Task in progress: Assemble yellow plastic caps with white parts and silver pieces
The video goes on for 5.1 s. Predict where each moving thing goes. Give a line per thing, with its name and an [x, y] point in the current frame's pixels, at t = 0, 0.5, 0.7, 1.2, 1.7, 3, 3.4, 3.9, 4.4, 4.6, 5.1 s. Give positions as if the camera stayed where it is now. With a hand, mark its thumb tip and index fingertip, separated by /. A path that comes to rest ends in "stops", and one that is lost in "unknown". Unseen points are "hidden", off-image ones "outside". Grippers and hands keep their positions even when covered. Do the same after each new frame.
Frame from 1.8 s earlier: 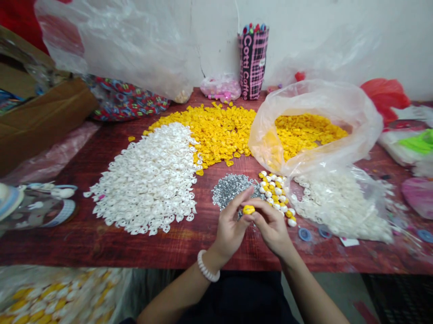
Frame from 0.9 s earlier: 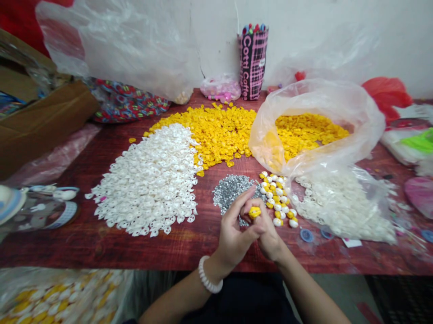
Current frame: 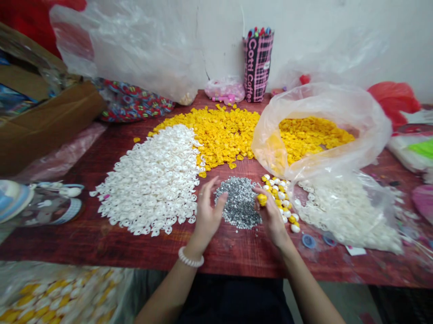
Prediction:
yellow plastic cap assembly: [262, 199] [260, 205] [258, 205] [253, 205] [254, 215] [244, 183] [239, 183] [252, 206] [255, 209] [258, 203] hidden
white plastic part: hidden hidden hidden [227, 197] [250, 214] [244, 187] [240, 188] hidden hidden hidden hidden
white plastic part: hidden hidden hidden hidden hidden [242, 214] [238, 220] [259, 208] [260, 212] [263, 206] hidden
left hand: [222, 195]/[220, 179] [198, 183]/[198, 181] [198, 184]/[197, 182] [231, 200]/[227, 193] [252, 222]/[256, 191] [239, 183]/[248, 185] [235, 183]/[246, 184] [255, 217]/[252, 201] [260, 218]/[256, 210] [257, 213]/[255, 198] [201, 173]/[200, 174]
right hand: [264, 201]/[253, 192] [258, 209]/[258, 199] [257, 211]/[256, 201] [251, 213]/[253, 198] [250, 229]/[253, 209] [251, 219]/[248, 213] [240, 228]/[235, 215] [262, 209]/[259, 201] [259, 220]/[257, 209] [264, 211]/[265, 205] [282, 195]/[284, 185]

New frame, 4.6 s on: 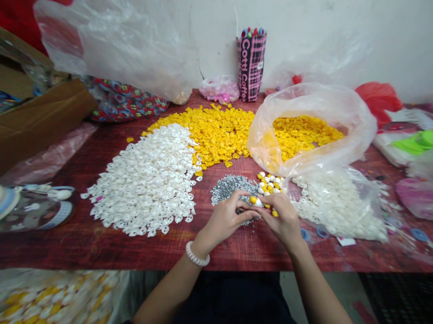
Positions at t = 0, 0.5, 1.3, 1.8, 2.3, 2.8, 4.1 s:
yellow plastic cap: hidden hidden [226, 201] [222, 202] [231, 204] [235, 202] [242, 206]
left hand: [253, 209]/[250, 195] [197, 173]/[196, 173] [229, 205]/[230, 204] [221, 195]/[230, 199] [228, 196]/[233, 203] [233, 196]/[235, 201] [241, 197]/[245, 202]
right hand: [259, 207]/[260, 201] [276, 192]/[279, 182] [265, 205]/[264, 202] [251, 203]/[251, 202] [248, 202]/[250, 201] [250, 196]/[249, 198] [249, 204]/[243, 200]

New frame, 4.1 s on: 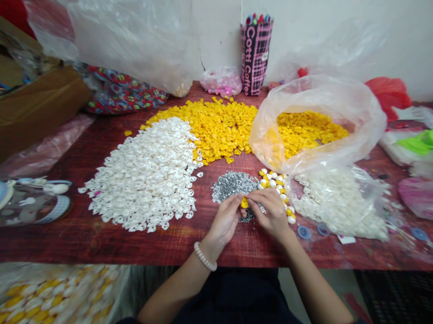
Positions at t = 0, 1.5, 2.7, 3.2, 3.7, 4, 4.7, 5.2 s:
yellow plastic cap: [244, 203] [228, 175] [244, 187] [248, 192] [247, 192] [247, 190] [252, 196] [250, 189]
yellow plastic cap: [244, 213] [232, 200] [246, 183] [248, 187] [248, 186] [249, 185] [254, 196] [255, 192]
left hand: [243, 194]/[246, 200] [222, 167]/[232, 175] [240, 184]/[243, 184] [245, 185]/[247, 190] [244, 185]/[246, 190] [244, 183]/[246, 188] [249, 188]/[250, 196] [248, 194]/[247, 183]
right hand: [251, 202]/[245, 198] [234, 205]/[229, 195] [255, 190]/[247, 181] [254, 193]/[246, 184] [254, 191]/[246, 184] [254, 189]/[247, 183] [253, 201]/[248, 190] [255, 199]/[252, 183]

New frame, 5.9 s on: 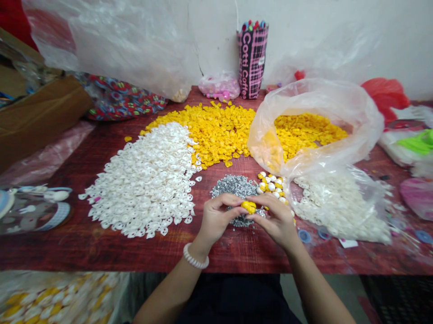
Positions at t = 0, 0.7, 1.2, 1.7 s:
left hand: [245, 211]/[241, 207] [243, 208]/[247, 196] [247, 211]/[249, 202] [245, 211]/[250, 209]

